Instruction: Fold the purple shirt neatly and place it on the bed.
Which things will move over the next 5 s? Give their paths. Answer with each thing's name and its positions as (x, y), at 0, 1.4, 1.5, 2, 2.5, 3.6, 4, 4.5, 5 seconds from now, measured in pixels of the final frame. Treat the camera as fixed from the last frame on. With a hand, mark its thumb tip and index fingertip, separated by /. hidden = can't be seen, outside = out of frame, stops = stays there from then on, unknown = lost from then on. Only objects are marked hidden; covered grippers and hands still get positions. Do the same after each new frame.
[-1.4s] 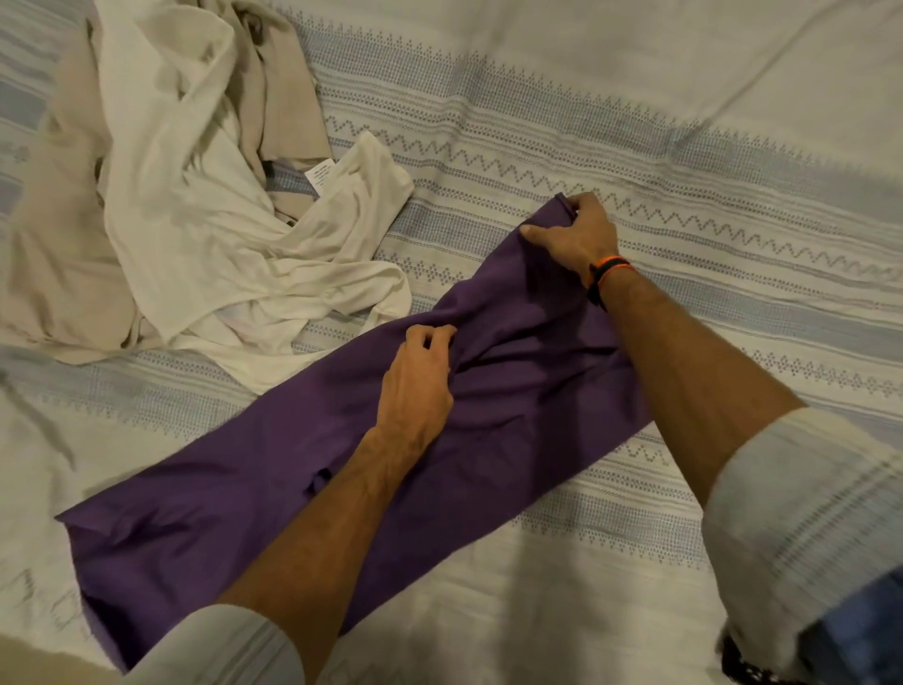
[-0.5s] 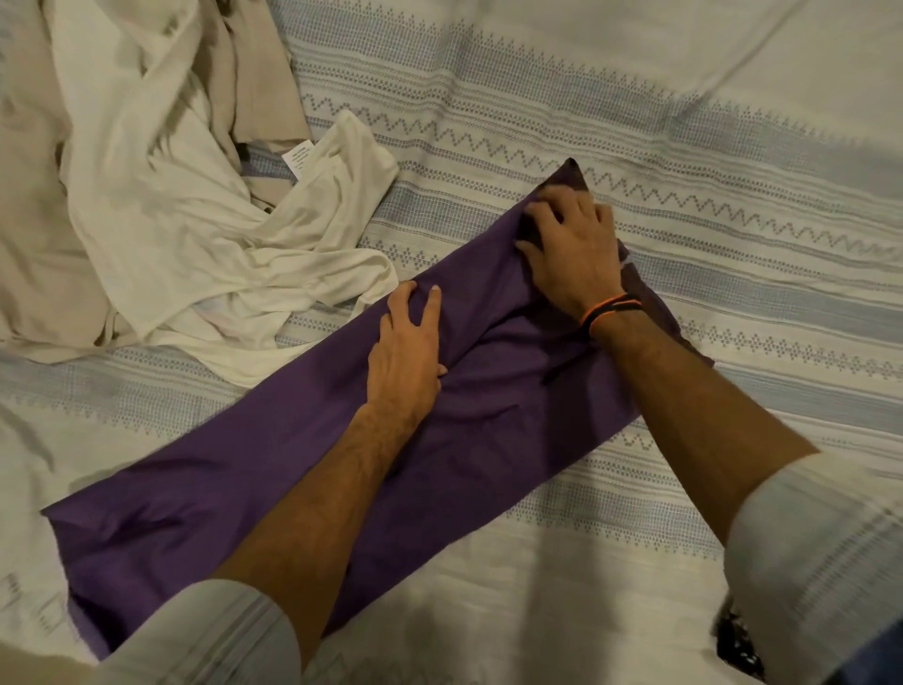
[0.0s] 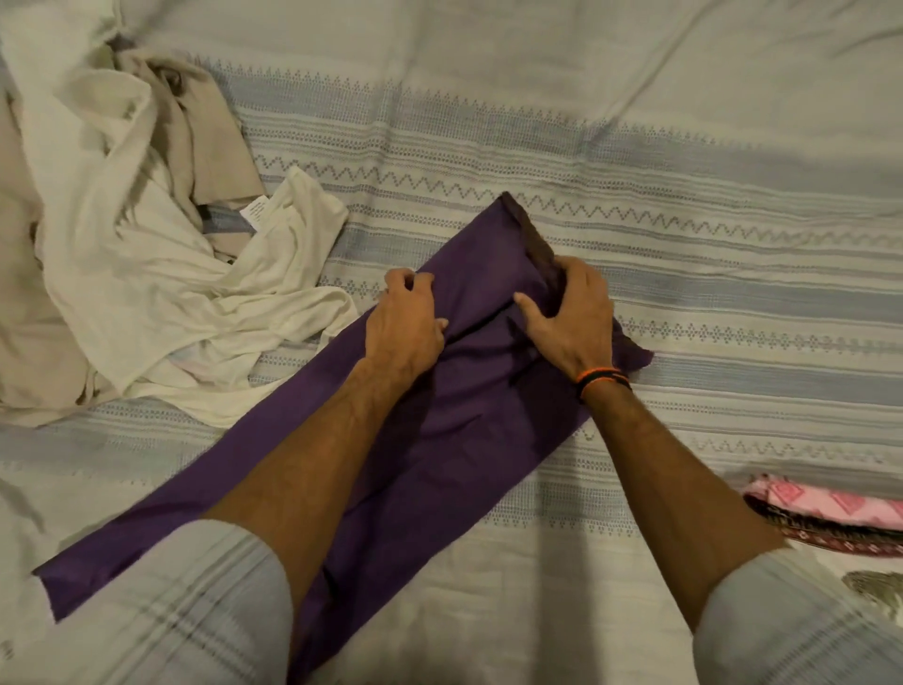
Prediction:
purple button-up shirt: (409, 445) (336, 540) (320, 557) (288, 556) (304, 547) (314, 553) (198, 668) (151, 669) (163, 648)
left hand: (445, 318)/(426, 276) (335, 393)/(377, 380) (280, 438)/(320, 439) (215, 501)/(239, 487) (274, 506)/(275, 466) (320, 391)/(339, 376) (166, 522)/(178, 510) outside/(2, 651) (47, 667)/(27, 639)
right hand: (518, 295)/(553, 267) (435, 515)/(434, 476) (405, 553)/(394, 509) (333, 643)/(323, 604) (379, 578)/(395, 539) (430, 525)/(443, 522) (320, 682)/(324, 652) outside outside

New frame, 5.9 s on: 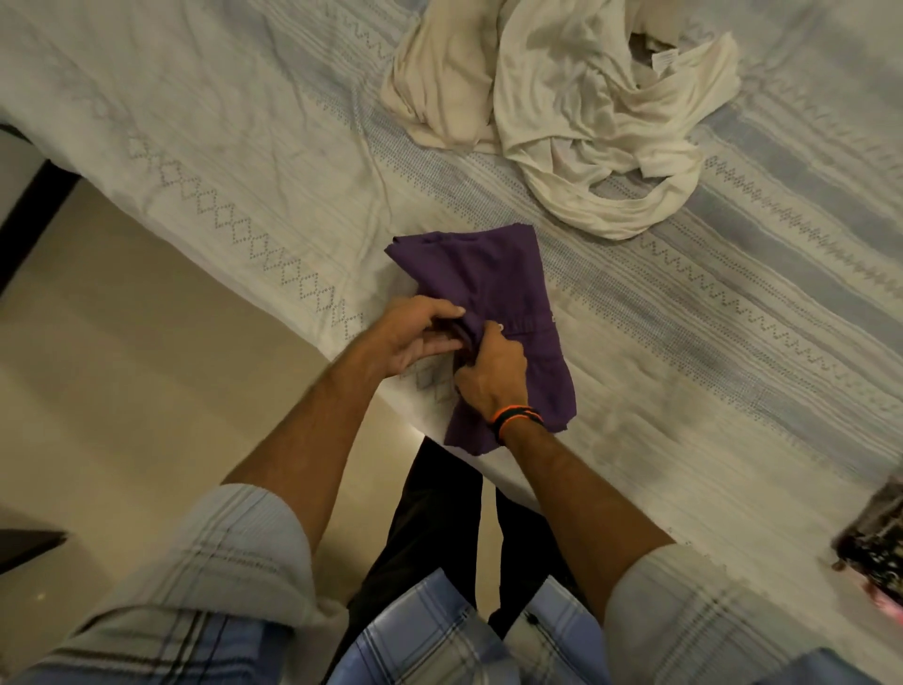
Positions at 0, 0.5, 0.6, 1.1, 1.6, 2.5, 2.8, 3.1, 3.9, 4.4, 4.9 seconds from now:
purple button-up shirt: (501, 314) (531, 318) (543, 325) (625, 370) (641, 436) (610, 388) (606, 391) (617, 388) (733, 419) (844, 467) outside
left hand: (463, 319)/(463, 312) (493, 315)/(539, 197) (523, 320)/(579, 216) (658, 379)/(662, 350) (729, 451)/(712, 427) (639, 359)/(598, 312) (644, 360)/(603, 325) (656, 353)/(636, 324) (854, 430)/(828, 387) outside outside
right hand: (468, 366)/(481, 339) (569, 353)/(555, 328) (598, 356)/(577, 330) (767, 436)/(733, 412) (822, 519)/(789, 489) (743, 435)/(781, 450) (735, 424)/(754, 432) (757, 422)/(778, 418) outside outside outside

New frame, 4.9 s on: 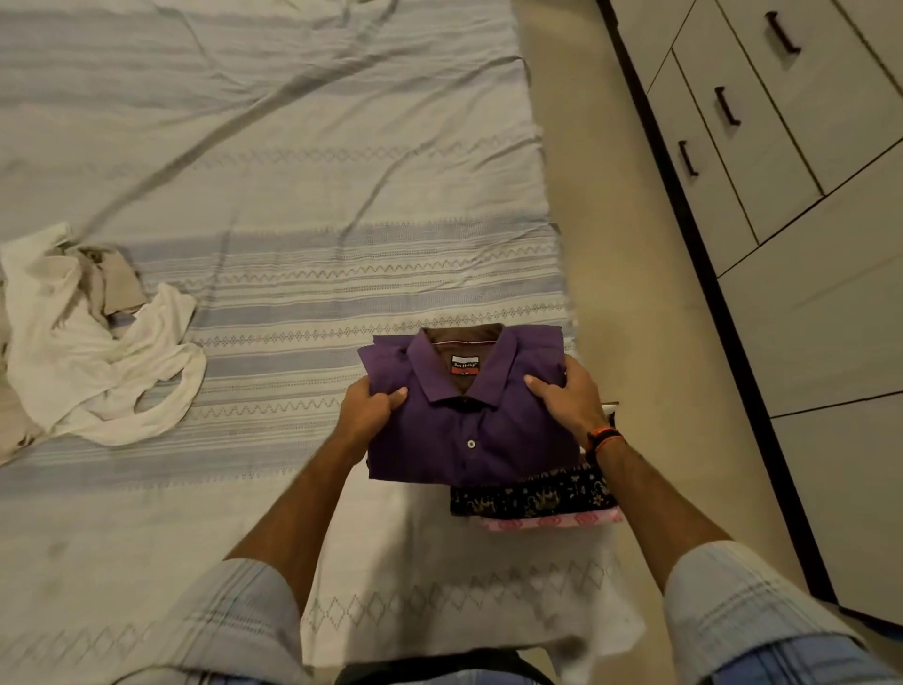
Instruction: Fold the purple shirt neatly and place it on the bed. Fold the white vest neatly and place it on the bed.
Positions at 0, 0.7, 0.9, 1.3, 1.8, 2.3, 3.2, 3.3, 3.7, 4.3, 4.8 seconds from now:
purple button-up shirt: (468, 407) (498, 347) (496, 351) (512, 336) stops
white vest: (88, 353) (88, 353) (88, 353) (88, 353) (88, 353) (88, 353) (106, 353) (109, 351) (90, 352) (10, 358) outside
left hand: (404, 391)/(393, 378) (447, 311)/(433, 312) (446, 328)/(422, 322) (445, 334)/(425, 325) (349, 399)/(332, 383) (120, 473)/(110, 462) (84, 446)/(88, 435) (88, 447)/(93, 435) (72, 443)/(62, 422) outside outside
right hand: (526, 377)/(543, 359) (556, 309)/(575, 298) (550, 326)/(574, 310) (530, 335)/(546, 320) (432, 385)/(444, 365) (217, 441)/(229, 422) (123, 441)/(133, 415) (121, 447)/(131, 412) (64, 442)/(81, 434) outside outside

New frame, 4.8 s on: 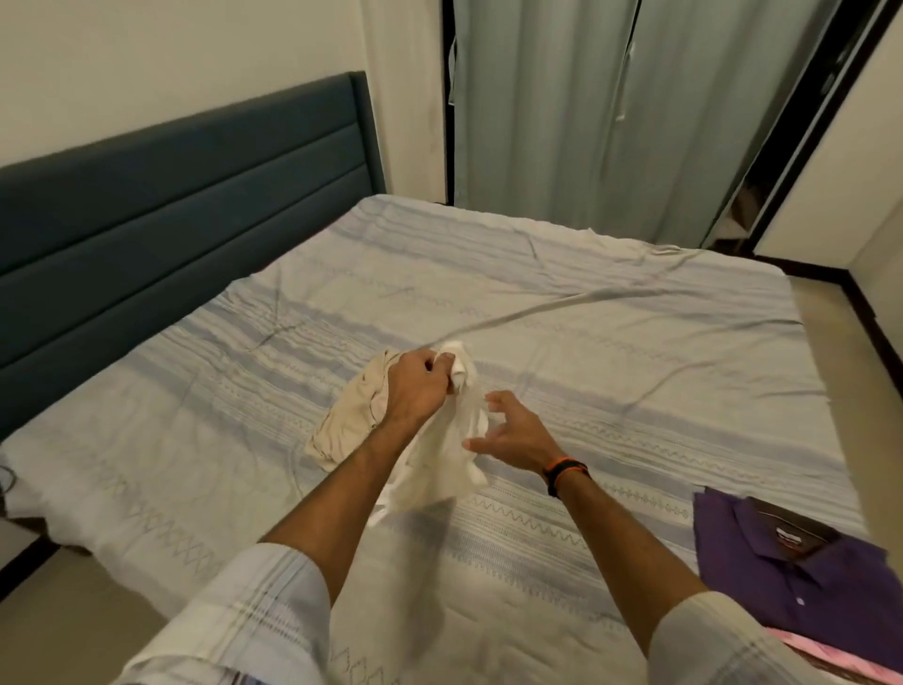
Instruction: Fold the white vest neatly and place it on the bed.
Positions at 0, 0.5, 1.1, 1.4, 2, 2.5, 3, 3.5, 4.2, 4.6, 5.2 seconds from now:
white vest: (440, 431) (457, 440) (487, 406) (501, 443) (579, 427) (530, 409) (531, 414) (522, 418) (529, 428) (536, 444) (532, 434)
left hand: (446, 355)/(451, 380) (449, 340)/(441, 334) (473, 358)/(459, 391) (529, 308)/(523, 336) (616, 400)/(568, 391) (552, 306)/(549, 313) (568, 346)/(543, 319) (549, 298)/(537, 299) (560, 302)/(557, 317) (585, 388)/(552, 350) (501, 286)/(512, 306)
right hand: (463, 444)/(484, 400) (462, 356)/(467, 375) (508, 371)/(545, 347) (509, 416)/(552, 408) (621, 297)/(610, 320) (595, 326)/(588, 326) (583, 292)/(579, 284) (564, 322)/(562, 307) (583, 315)/(581, 309) (588, 342)/(585, 325) (590, 336)/(585, 326)

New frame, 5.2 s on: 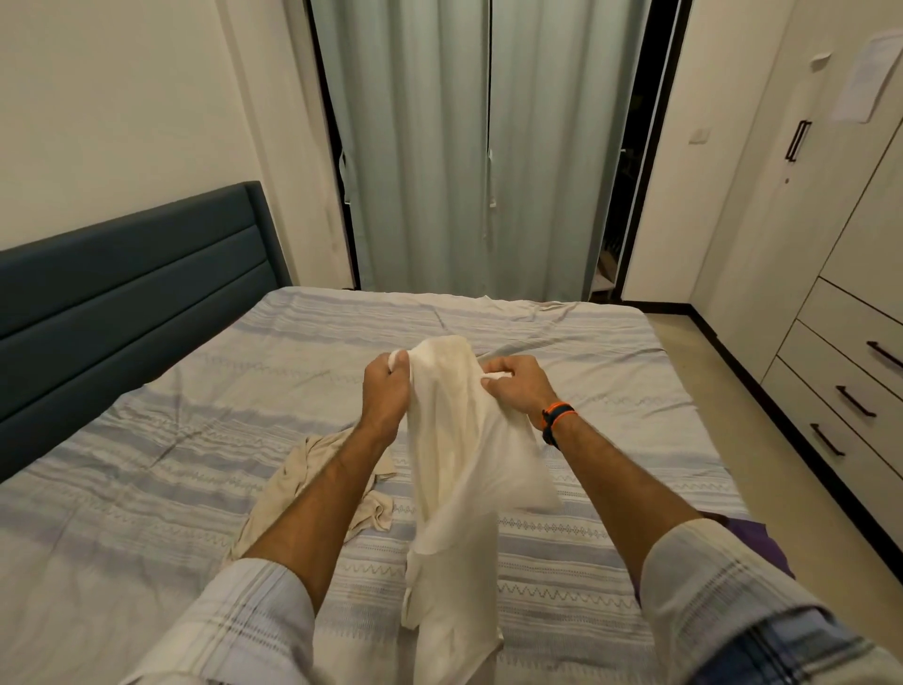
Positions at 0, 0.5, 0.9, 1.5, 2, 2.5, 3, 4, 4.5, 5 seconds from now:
white vest: (459, 487) (436, 509) (434, 523) (437, 510) (441, 514) (441, 522) (446, 520) (432, 515) (442, 527) (436, 556)
left hand: (400, 353)/(412, 369) (427, 344)/(435, 355) (448, 404)/(421, 385) (412, 341)/(395, 353) (426, 384)/(405, 362) (428, 386)/(418, 393) (422, 395)/(402, 360) (403, 404)/(379, 388) (412, 413)/(400, 409) (437, 441)/(435, 423)
right hand: (482, 384)/(478, 376) (439, 407)/(436, 398) (451, 404)/(449, 413) (444, 424)/(455, 427) (448, 395)/(464, 410) (452, 430)/(473, 432) (452, 398)/(459, 407) (478, 395)/(480, 388) (487, 385)/(487, 379) (447, 426)/(449, 416)

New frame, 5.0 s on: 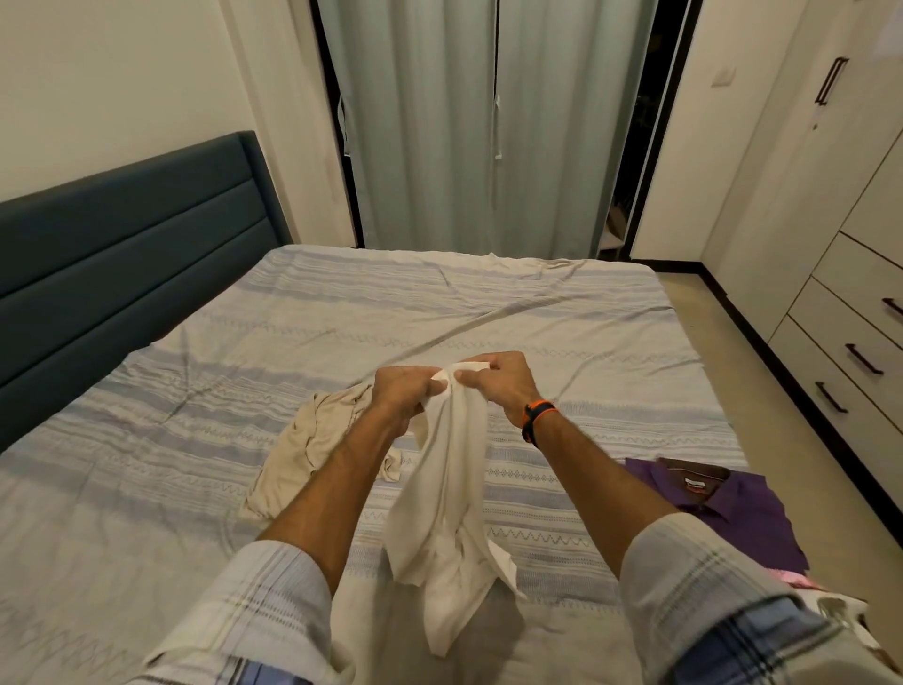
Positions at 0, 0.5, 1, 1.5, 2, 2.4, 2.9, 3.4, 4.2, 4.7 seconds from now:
white vest: (444, 501) (442, 510) (441, 511) (442, 515) (440, 514) (440, 511) (441, 488) (452, 454) (461, 450) (466, 441)
left hand: (444, 392)/(442, 375) (445, 385)/(433, 378) (438, 387)/(430, 386) (431, 404)/(436, 394) (448, 404)/(441, 385) (463, 398)/(445, 399) (427, 392)/(425, 383) (383, 398)/(390, 386) (377, 357)/(370, 353) (361, 334)/(358, 341)
right hand: (455, 378)/(456, 367) (447, 378)/(447, 374) (450, 390)/(447, 369) (445, 410)/(449, 379) (456, 400)/(448, 384) (461, 392)/(458, 372) (451, 347)/(457, 370) (486, 295)/(486, 315) (563, 283)/(557, 305) (565, 299)/(561, 316)

